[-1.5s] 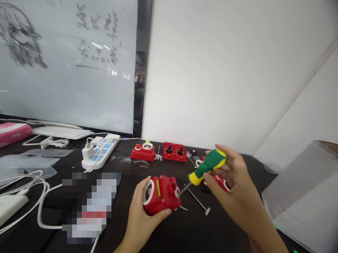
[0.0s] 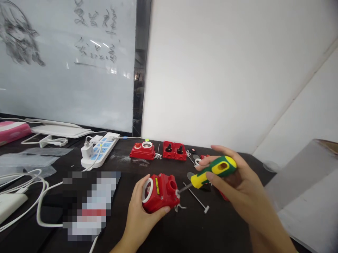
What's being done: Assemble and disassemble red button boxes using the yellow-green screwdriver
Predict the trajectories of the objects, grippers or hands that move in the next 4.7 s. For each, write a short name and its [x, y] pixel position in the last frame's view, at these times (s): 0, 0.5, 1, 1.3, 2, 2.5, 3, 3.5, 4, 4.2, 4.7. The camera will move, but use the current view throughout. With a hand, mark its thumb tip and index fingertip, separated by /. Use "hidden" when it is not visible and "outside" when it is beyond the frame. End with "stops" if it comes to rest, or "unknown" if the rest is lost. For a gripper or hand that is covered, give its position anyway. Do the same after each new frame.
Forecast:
yellow-green screwdriver: [209, 174] [213, 174] [212, 174] [211, 174] [209, 173] [206, 172] [206, 170] [206, 171] [201, 167] stops
right hand: [210, 169]/[213, 148] [215, 169]/[217, 150] [213, 167]/[217, 150] [211, 167]/[216, 149] [207, 161]/[215, 151] [202, 163]/[217, 152] [205, 161]/[216, 151] [209, 162]/[220, 145] [205, 163]/[215, 141] [206, 162]/[216, 146] [203, 163]/[215, 140]

